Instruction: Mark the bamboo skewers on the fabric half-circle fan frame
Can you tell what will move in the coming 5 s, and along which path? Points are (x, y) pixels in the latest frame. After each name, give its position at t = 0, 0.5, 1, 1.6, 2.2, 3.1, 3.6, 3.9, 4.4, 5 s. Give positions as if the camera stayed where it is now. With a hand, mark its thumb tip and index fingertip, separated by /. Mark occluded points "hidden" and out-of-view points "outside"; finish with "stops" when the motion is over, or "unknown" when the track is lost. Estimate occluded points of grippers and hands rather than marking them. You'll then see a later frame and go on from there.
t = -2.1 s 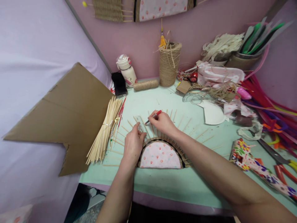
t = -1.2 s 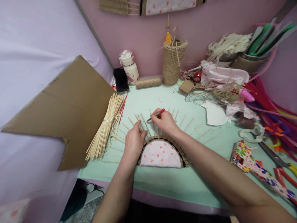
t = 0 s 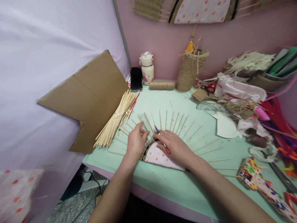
red pen: (162, 140) (164, 134) (164, 135) (164, 135) (164, 135) (159, 112) (158, 115) stops
right hand: (157, 144)/(153, 137) (159, 139)/(155, 133) (160, 139)/(155, 134) (161, 138)/(155, 134) (161, 138)/(156, 134) (155, 110)/(153, 112) (155, 113)/(155, 118) stops

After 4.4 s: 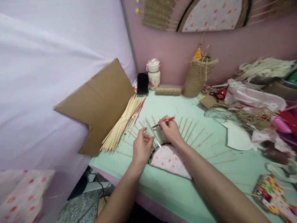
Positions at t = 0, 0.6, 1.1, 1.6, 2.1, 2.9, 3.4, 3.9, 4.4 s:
red pen: (163, 123) (164, 123) (163, 122) (164, 123) (163, 123) (167, 120) (178, 126) stops
right hand: (160, 121)/(160, 125) (160, 121)/(161, 125) (160, 121)/(161, 125) (160, 121)/(161, 125) (160, 121)/(161, 125) (164, 117)/(163, 122) (174, 124)/(174, 129) stops

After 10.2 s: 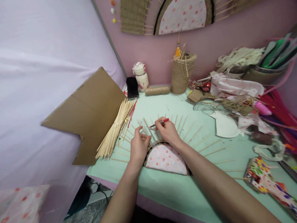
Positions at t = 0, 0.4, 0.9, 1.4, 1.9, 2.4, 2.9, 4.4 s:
red pen: (159, 123) (160, 123) (175, 122) (166, 139) (165, 138) (153, 131) (148, 127) (148, 128)
clear plastic ruler: (148, 133) (148, 132) (130, 144) (132, 141) (138, 139) stops
left hand: (149, 136)/(144, 127) (150, 135)/(143, 128) (131, 143)/(123, 137) (139, 142)/(132, 136) (142, 143)/(136, 137) stops
right hand: (156, 122)/(156, 126) (157, 121)/(157, 125) (167, 122)/(167, 125) (160, 137)/(160, 139) (159, 137)/(160, 140) (149, 131)/(149, 134) (144, 127)/(146, 131) (145, 128)/(146, 132)

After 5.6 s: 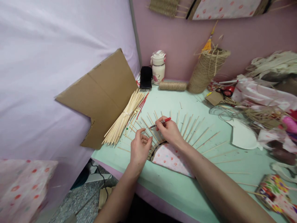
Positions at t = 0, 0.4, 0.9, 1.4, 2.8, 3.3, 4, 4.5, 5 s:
red pen: (160, 123) (161, 123) (161, 123) (160, 124) (162, 122) (167, 121) (223, 155) (226, 148) (222, 148)
clear plastic ruler: (148, 131) (149, 131) (149, 131) (149, 132) (148, 132) (137, 139) (176, 120) (184, 124) (184, 125)
left hand: (152, 137)/(146, 131) (152, 136)/(146, 130) (152, 136)/(146, 131) (151, 137)/(146, 131) (151, 136)/(146, 131) (143, 142)/(137, 137) (175, 123)/(173, 111) (180, 126)/(180, 120) (180, 129)/(180, 123)
right hand: (156, 122)/(157, 126) (157, 122)/(157, 126) (157, 122)/(157, 126) (157, 122)/(157, 126) (158, 120)/(158, 125) (161, 120)/(161, 125) (216, 150)/(210, 151) (219, 142)/(214, 145) (215, 142)/(211, 145)

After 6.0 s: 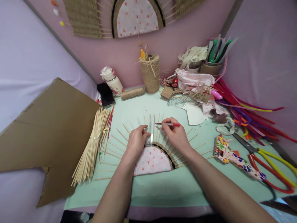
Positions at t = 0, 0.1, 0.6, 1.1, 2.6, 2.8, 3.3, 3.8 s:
red pen: (168, 124) (168, 124) (166, 125) (166, 125) (166, 125) (166, 125) (166, 125) (178, 128)
left hand: (149, 133)/(148, 126) (149, 133)/(148, 126) (148, 133)/(148, 126) (148, 133)/(148, 127) (148, 133)/(148, 127) (148, 133)/(148, 127) (148, 133)/(148, 127) (145, 125)/(142, 118)
right hand: (163, 123)/(163, 125) (163, 123)/(163, 125) (162, 124)/(162, 126) (161, 124)/(162, 127) (162, 124)/(161, 126) (162, 124)/(161, 126) (162, 124)/(162, 126) (172, 126)/(171, 128)

